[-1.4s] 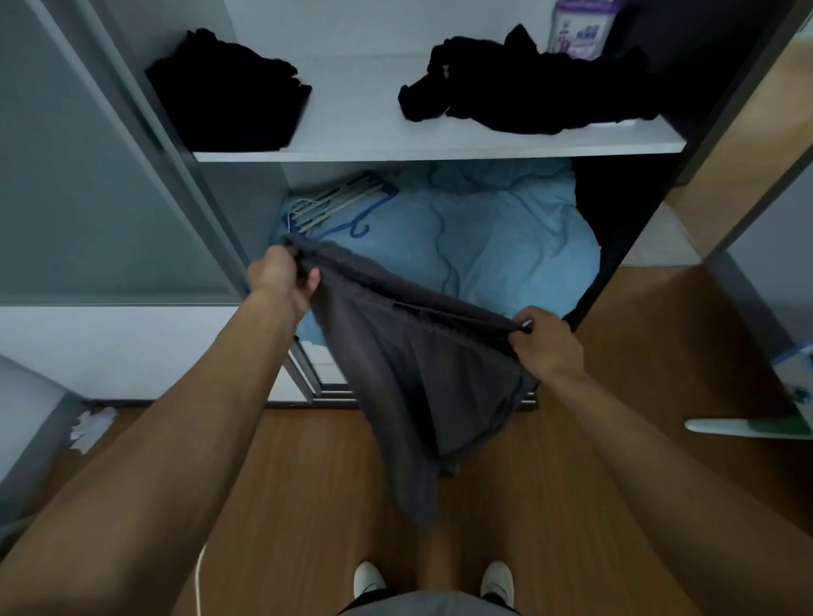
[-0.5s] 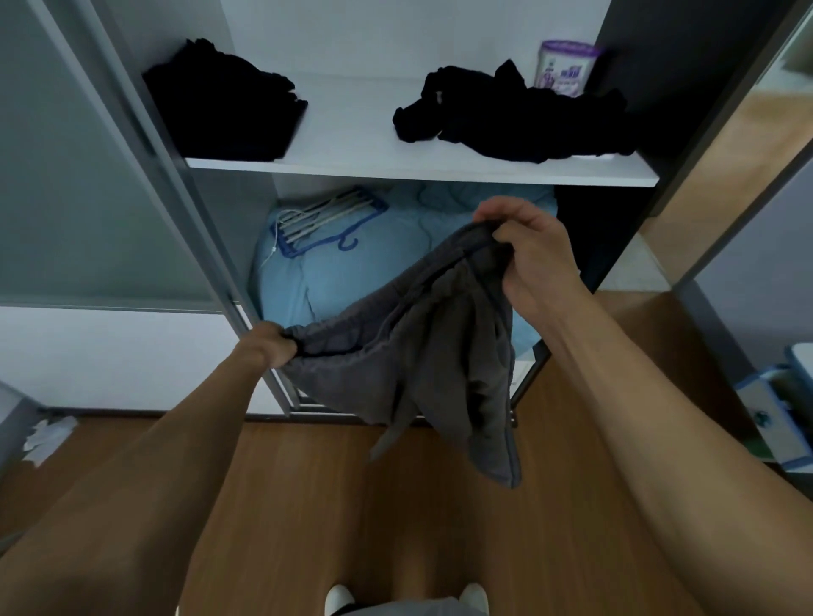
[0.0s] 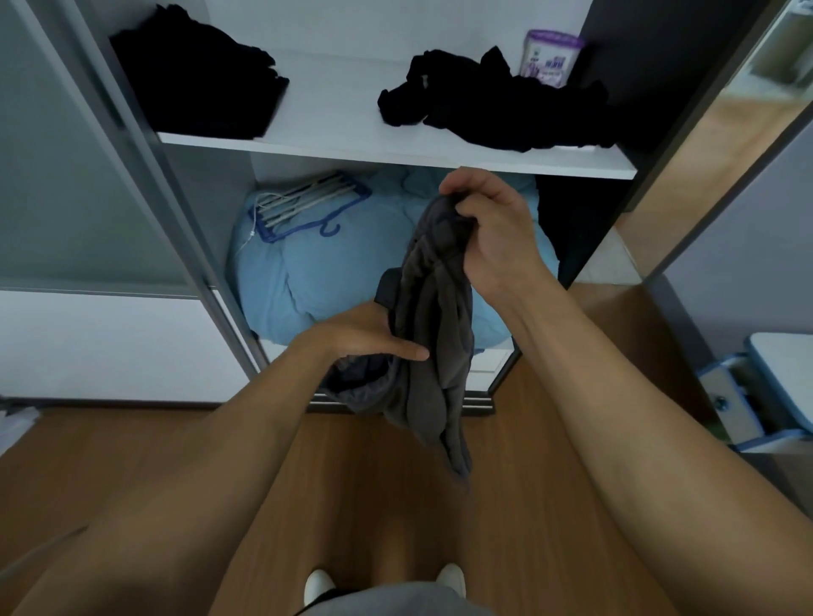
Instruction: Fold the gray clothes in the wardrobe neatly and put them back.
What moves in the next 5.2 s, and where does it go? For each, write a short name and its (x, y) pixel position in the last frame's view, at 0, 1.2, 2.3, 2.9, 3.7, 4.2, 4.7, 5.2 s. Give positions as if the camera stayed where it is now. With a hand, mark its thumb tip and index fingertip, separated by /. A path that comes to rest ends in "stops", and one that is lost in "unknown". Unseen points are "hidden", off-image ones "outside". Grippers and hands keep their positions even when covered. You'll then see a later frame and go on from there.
gray pants with dark side stripes: (429, 324) (376, 328) (451, 348) (439, 318) (441, 369) (427, 364) (449, 380) (424, 390)
left hand: (431, 355)/(429, 320) (369, 265)/(377, 262) (455, 225)/(453, 220) (415, 219)/(425, 225) (413, 281)/(420, 287) (352, 309)/(371, 317) (426, 319)/(438, 329) (360, 307)/(388, 317)
right hand: (456, 219)/(442, 189) (395, 327)/(422, 304) (506, 273)/(498, 262) (509, 259)/(480, 268) (528, 283)/(489, 297) (462, 326)/(456, 314) (532, 300)/(495, 313) (474, 344)/(465, 339)

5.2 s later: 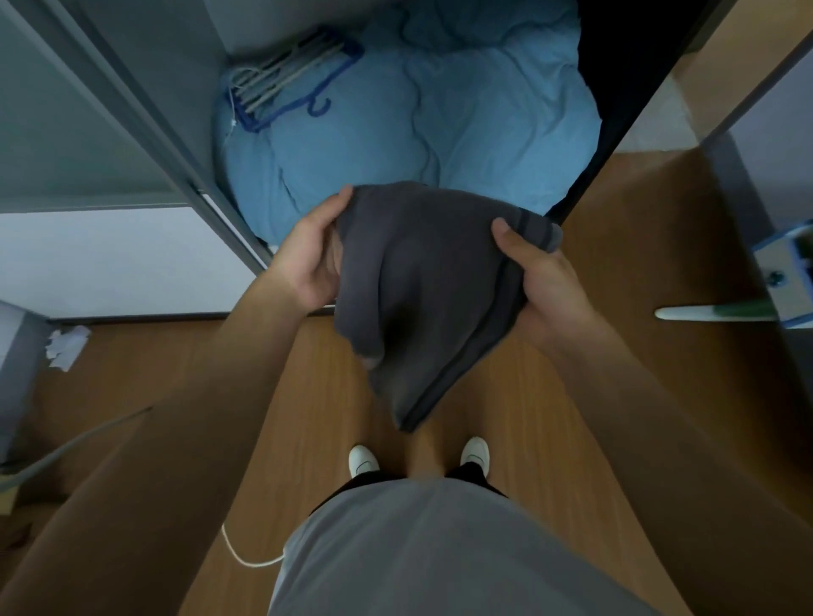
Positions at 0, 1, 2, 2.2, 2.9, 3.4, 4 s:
gray pants with dark side stripes: (432, 286) (401, 271) (400, 261) (409, 268) (395, 261) (400, 259) (377, 236)
left hand: (347, 191)/(384, 203) (367, 222)/(375, 219) (360, 163)/(376, 171) (378, 224)/(385, 209) (357, 189)/(365, 177) (346, 159)/(343, 156) (309, 109)/(303, 125)
right hand: (490, 226)/(479, 222) (436, 219)/(428, 218) (449, 209)/(445, 193) (448, 199)/(441, 189) (458, 184)/(457, 192) (460, 190)/(496, 136) (426, 176)/(455, 152)

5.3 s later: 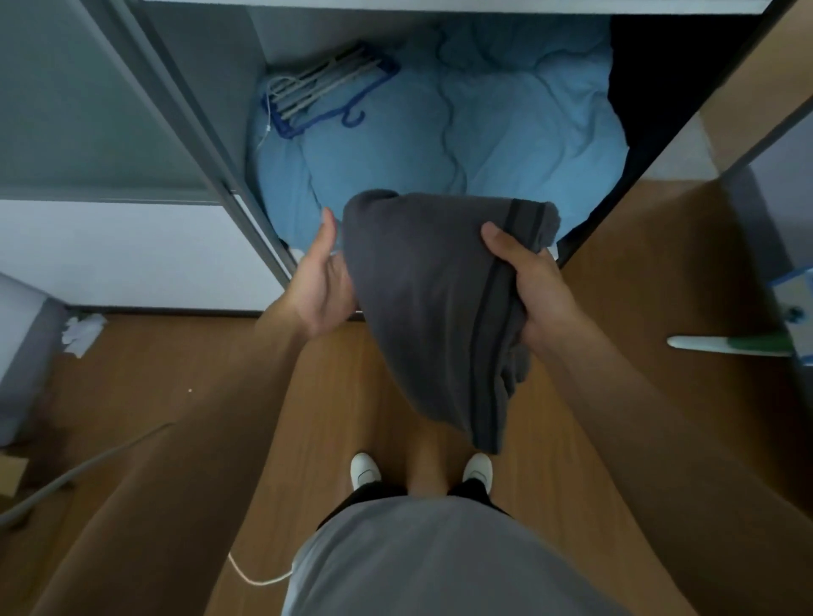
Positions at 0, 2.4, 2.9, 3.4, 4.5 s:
gray pants with dark side stripes: (438, 302) (229, 113) outside outside outside
right hand: (479, 229)/(482, 226) (275, 193)/(253, 194) unknown

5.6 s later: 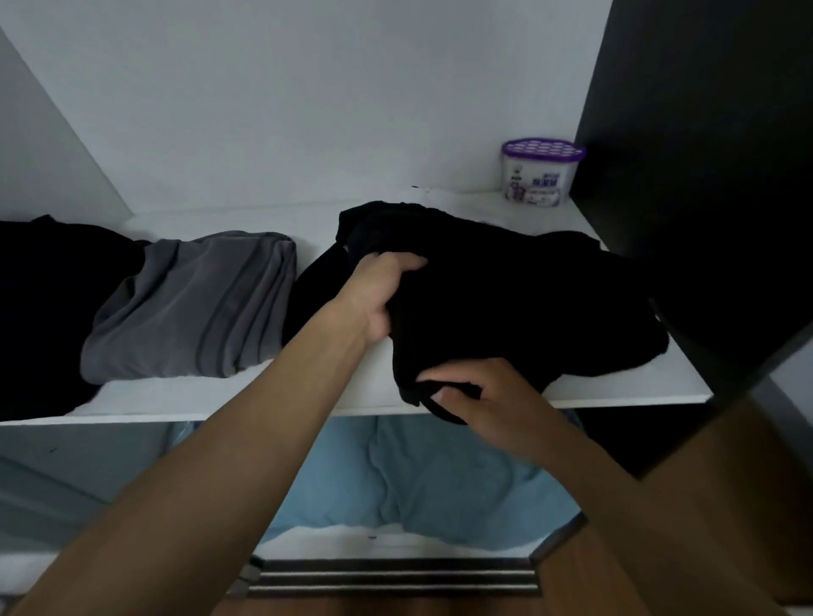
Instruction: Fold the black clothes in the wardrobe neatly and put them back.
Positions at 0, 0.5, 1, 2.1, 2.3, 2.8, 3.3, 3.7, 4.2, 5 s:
black shirt with small white logo: (489, 311) (347, 533) outside outside outside outside outside outside outside outside
left hand: (428, 265)/(435, 268) (272, 516)/(291, 530) outside outside outside outside outside outside outside outside
right hand: (438, 391)/(414, 382) (385, 551)/(352, 505) outside outside outside outside outside outside outside outside

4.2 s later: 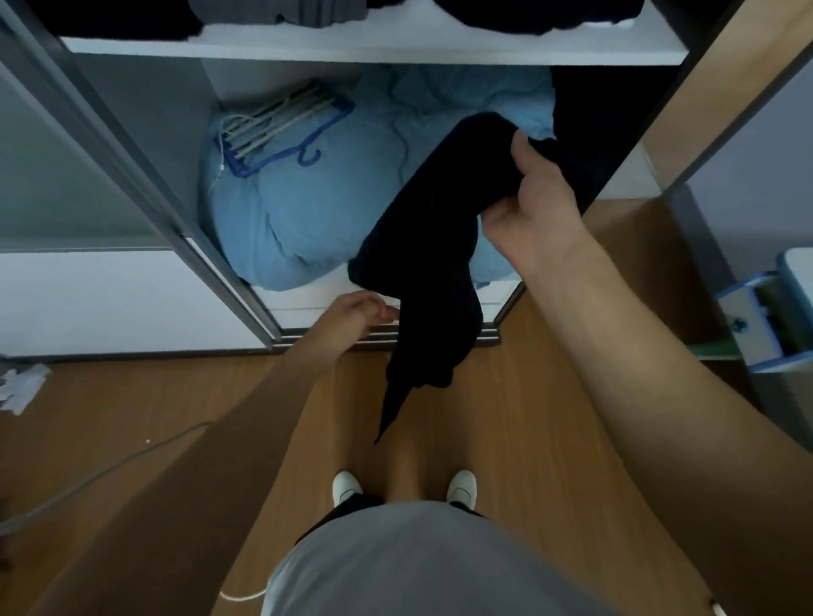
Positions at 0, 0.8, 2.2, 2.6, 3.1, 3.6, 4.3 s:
black shirt with small white logo: (432, 248) (437, 302) (437, 321) (449, 290) (464, 329) (438, 353) (420, 328)
left hand: (385, 310)/(392, 318) (434, 213)/(443, 224) (449, 211)/(468, 229) (406, 219)/(427, 240) (444, 296)/(453, 253) (381, 294)/(382, 291) (339, 261)/(337, 258)
right hand: (504, 135)/(480, 143) (440, 319)/(461, 253) (447, 306)/(459, 295) (495, 252)/(485, 268) (438, 245)/(460, 262) (464, 307)/(475, 294) (469, 318)/(461, 305)

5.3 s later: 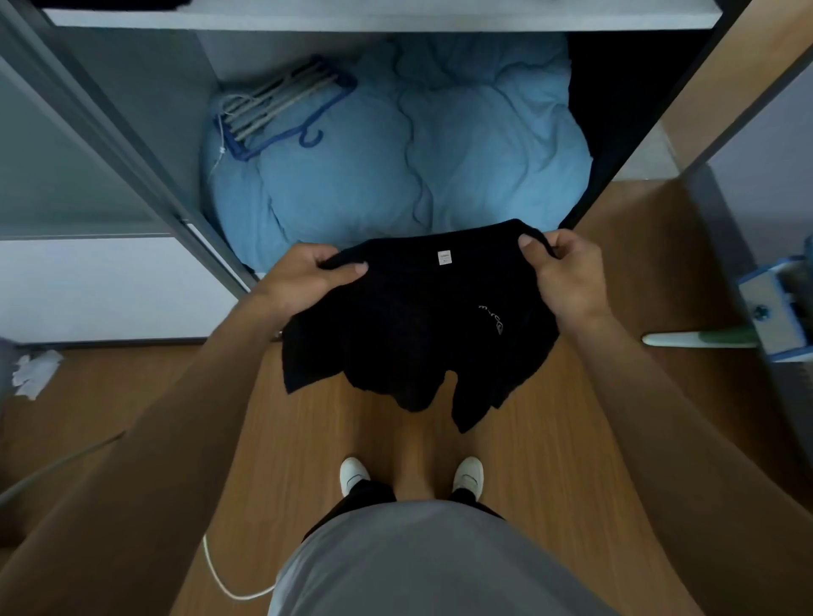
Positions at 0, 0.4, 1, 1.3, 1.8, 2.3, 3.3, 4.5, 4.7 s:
black shirt with small white logo: (426, 318) (444, 318) (416, 335) (413, 343) (408, 344) (433, 337) (403, 339) (426, 368) (421, 390)
left hand: (365, 266)/(359, 276) (441, 258)/(453, 265) (430, 265)/(425, 265) (434, 275)/(434, 268) (419, 278)/(413, 265) (417, 318)/(415, 320) (358, 287)/(350, 290) (355, 374)/(362, 380) (313, 352)/(333, 351)
right hand: (522, 235)/(525, 253) (453, 258)/(449, 277) (464, 275)/(449, 261) (433, 290)/(447, 272) (434, 279)/(448, 285) (446, 273)/(456, 282) (481, 300)/(474, 289) (410, 319)/(399, 322) (445, 350)/(430, 362)

